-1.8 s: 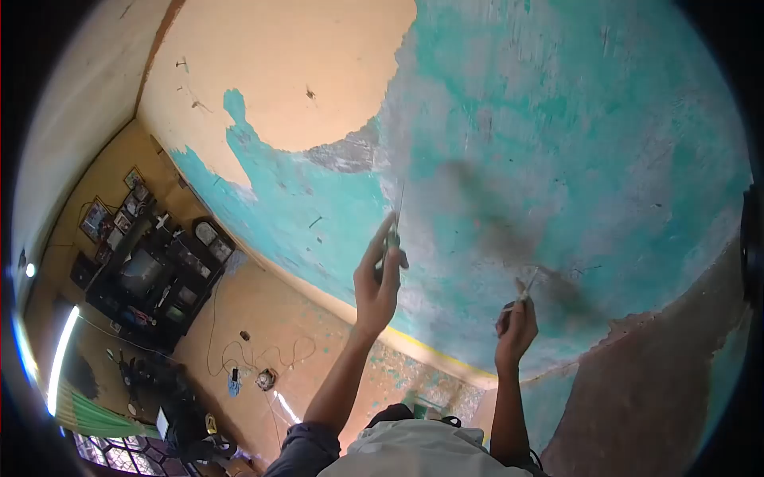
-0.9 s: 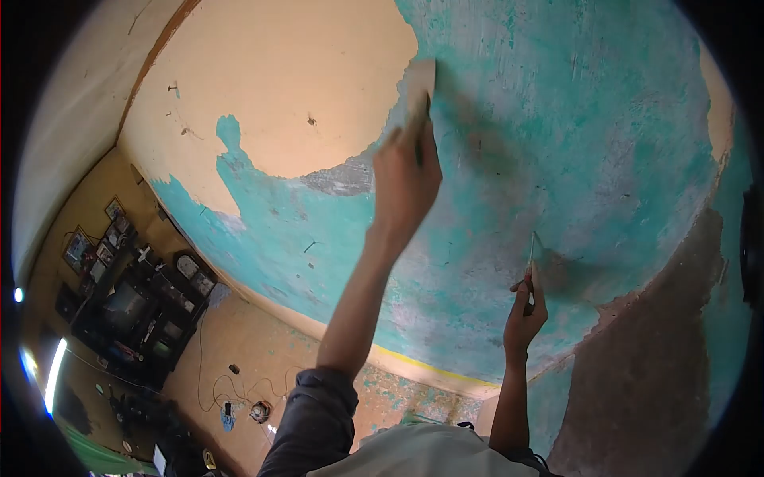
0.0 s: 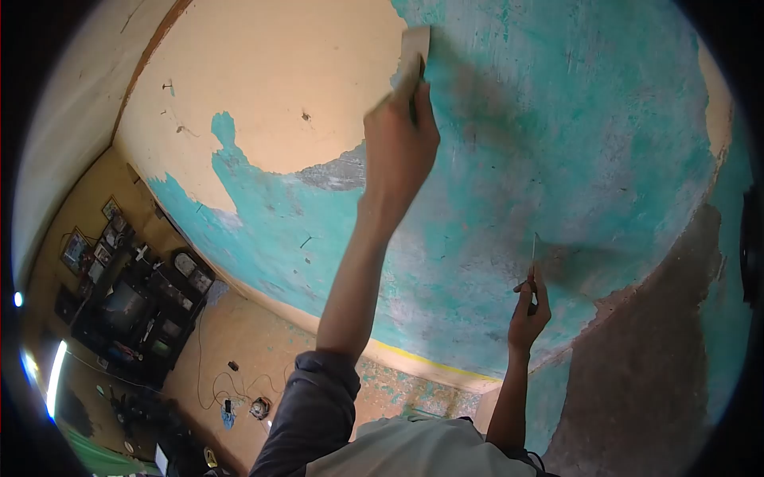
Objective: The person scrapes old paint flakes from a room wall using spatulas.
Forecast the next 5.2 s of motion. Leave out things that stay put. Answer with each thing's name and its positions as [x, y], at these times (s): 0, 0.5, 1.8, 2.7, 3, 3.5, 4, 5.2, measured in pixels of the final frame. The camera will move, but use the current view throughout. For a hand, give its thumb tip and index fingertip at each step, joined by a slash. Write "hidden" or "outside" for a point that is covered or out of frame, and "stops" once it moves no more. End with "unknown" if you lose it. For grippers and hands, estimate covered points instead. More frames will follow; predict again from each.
wide spatula with green handle: [414, 70] [403, 40] [420, 70] [419, 77] [406, 42] [388, 25] [400, 40] [409, 45]
thin spatula with dark handle: [532, 274] [533, 272] [530, 278] [529, 276] [529, 278] [523, 279] [531, 285] [527, 289]
left hand: [420, 90]/[418, 63] [412, 64]/[406, 42] [428, 89]/[420, 62] [426, 92]/[419, 65] [419, 58]/[407, 38] [402, 50]/[392, 38] [412, 59]/[404, 41] [424, 59]/[412, 39]
right hand: [527, 287]/[535, 265] [527, 285]/[535, 263] [525, 291]/[532, 270] [523, 291]/[529, 270] [524, 291]/[530, 270] [519, 293]/[527, 272] [526, 297]/[533, 277] [522, 302]/[527, 282]

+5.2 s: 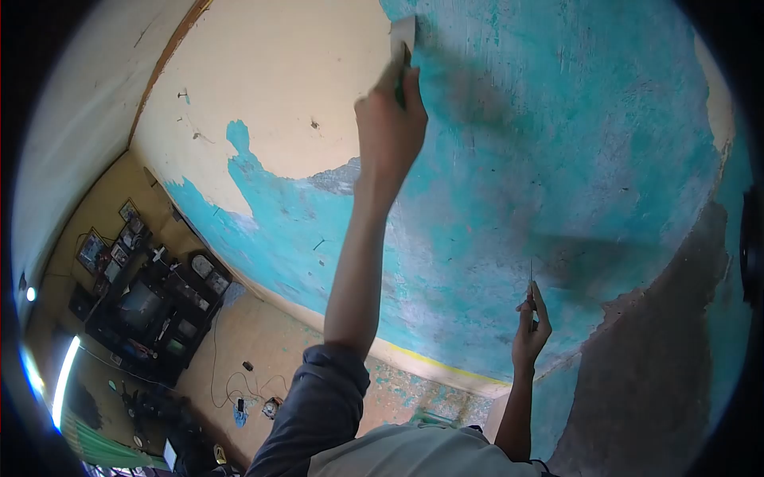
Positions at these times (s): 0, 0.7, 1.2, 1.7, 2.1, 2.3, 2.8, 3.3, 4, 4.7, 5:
wide spatula with green handle: [402, 56] [410, 77] [394, 44] [396, 63] [396, 57] [408, 86] [383, 44] [380, 12] [386, 19] [388, 41] [387, 39]
left hand: [416, 69]/[405, 50] [422, 90]/[411, 70] [406, 57]/[397, 45] [409, 78]/[398, 59] [406, 75]/[395, 55] [420, 96]/[408, 74] [398, 55]/[384, 39] [393, 21]/[381, 10] [402, 32]/[389, 22] [394, 52]/[381, 39] [402, 49]/[390, 35]

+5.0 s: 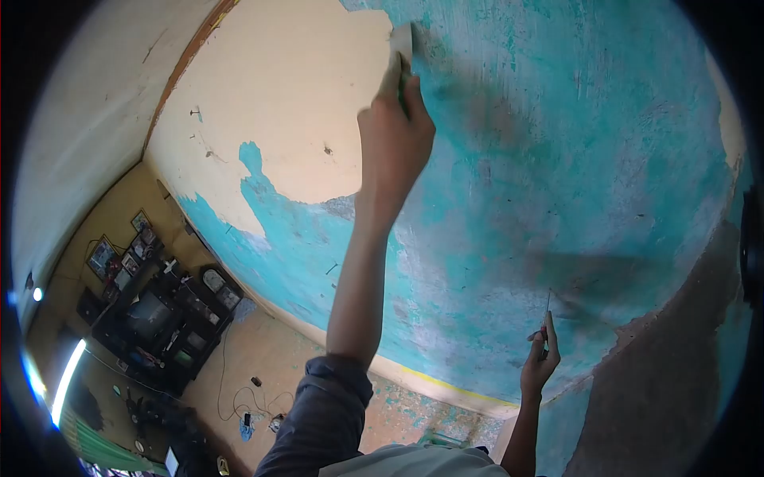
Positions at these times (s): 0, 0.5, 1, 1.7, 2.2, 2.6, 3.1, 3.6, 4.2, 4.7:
wide spatula with green handle: [401, 66] [387, 32] [399, 64] [400, 62] [387, 48] [384, 34] [381, 20] [397, 55] [384, 46] [390, 40]
left hand: [417, 76]/[404, 61] [404, 51]/[391, 43] [409, 68]/[393, 48] [413, 80]/[401, 67] [398, 59]/[388, 45] [400, 44]/[386, 31] [399, 36]/[386, 27] [410, 60]/[394, 44] [408, 59]/[391, 53] [397, 42]/[392, 38]

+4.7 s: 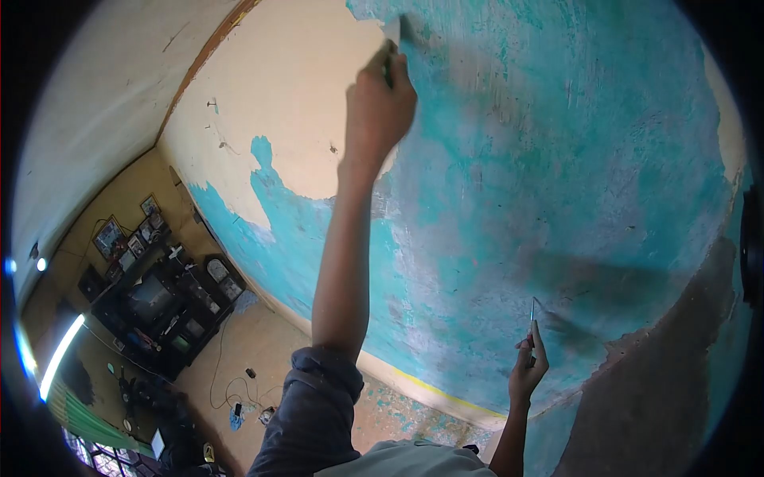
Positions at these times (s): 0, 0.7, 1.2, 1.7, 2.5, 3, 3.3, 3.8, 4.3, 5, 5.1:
wide spatula with green handle: [390, 49] [385, 47] [366, 43] [430, 245] [367, 214] [363, 215] [362, 212] stops
thin spatula with dark handle: [532, 329] [533, 330] [523, 329] [499, 339] [470, 327] stops
left hand: [395, 51]/[393, 47] [393, 55]/[383, 49] [381, 41]/[377, 45] [435, 262]/[424, 234] [373, 229]/[368, 206] [371, 230]/[360, 206] [367, 229]/[361, 207] [365, 224]/[361, 206] [362, 228]/[353, 204] [363, 220]/[356, 199] [364, 225]/[357, 206]
right hand: [527, 341]/[534, 323] [527, 343]/[534, 323] [516, 342]/[522, 322] [493, 353]/[497, 334] [466, 339]/[473, 320] [462, 339]/[467, 321] [461, 343]/[465, 326] [457, 339]/[461, 321] stops

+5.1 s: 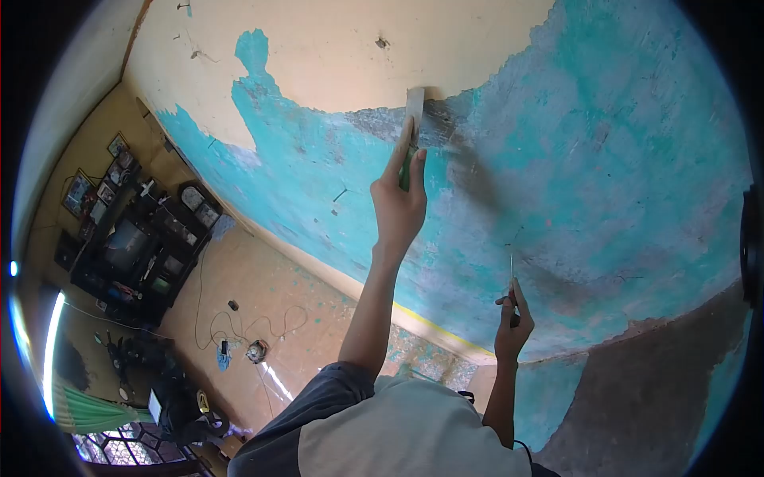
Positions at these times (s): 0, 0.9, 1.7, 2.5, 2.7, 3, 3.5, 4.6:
wide spatula with green handle: [411, 132] [409, 134] [399, 106] [403, 120] [403, 121] [414, 145] stops
left hand: [421, 158]/[408, 128] [417, 157]/[405, 127] [409, 130]/[397, 108] [413, 140]/[401, 114] [413, 141]/[401, 114] [424, 164]/[411, 137] [420, 162]/[407, 134] [420, 164]/[401, 133]

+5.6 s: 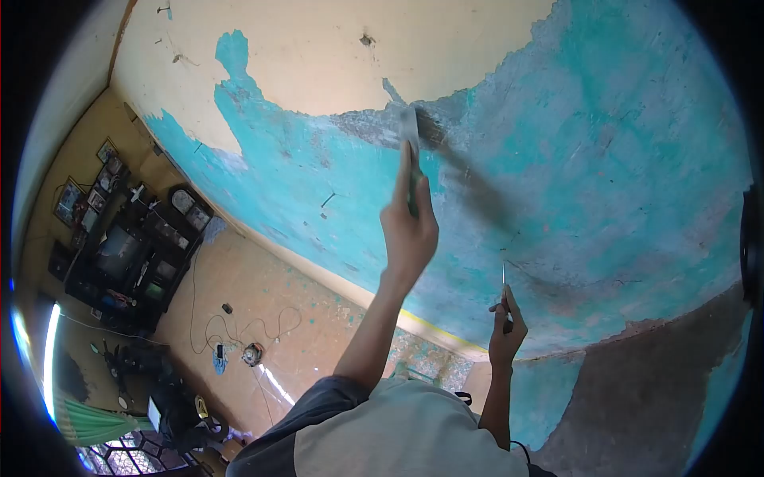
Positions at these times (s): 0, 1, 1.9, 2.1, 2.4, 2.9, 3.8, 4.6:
wide spatula with green handle: [411, 156] [396, 138] [399, 150] [392, 134] [397, 147] [382, 117] [370, 102] [390, 132]
thin spatula with dark handle: [505, 296] [495, 293] [494, 298] [497, 299] [499, 301] [495, 296] [480, 280] [479, 282]
left hand: [419, 173]/[399, 139] [407, 163]/[390, 124] [407, 170]/[393, 136] [403, 157]/[389, 121] [405, 170]/[392, 139] [399, 138]/[380, 106] [383, 123]/[365, 94] [406, 154]/[386, 125]
right hand: [500, 306]/[507, 287] [491, 305]/[497, 284] [489, 310]/[496, 290] [491, 311]/[499, 291] [494, 313]/[501, 293] [491, 307]/[496, 286] [475, 294]/[479, 273] [475, 296]/[479, 275]

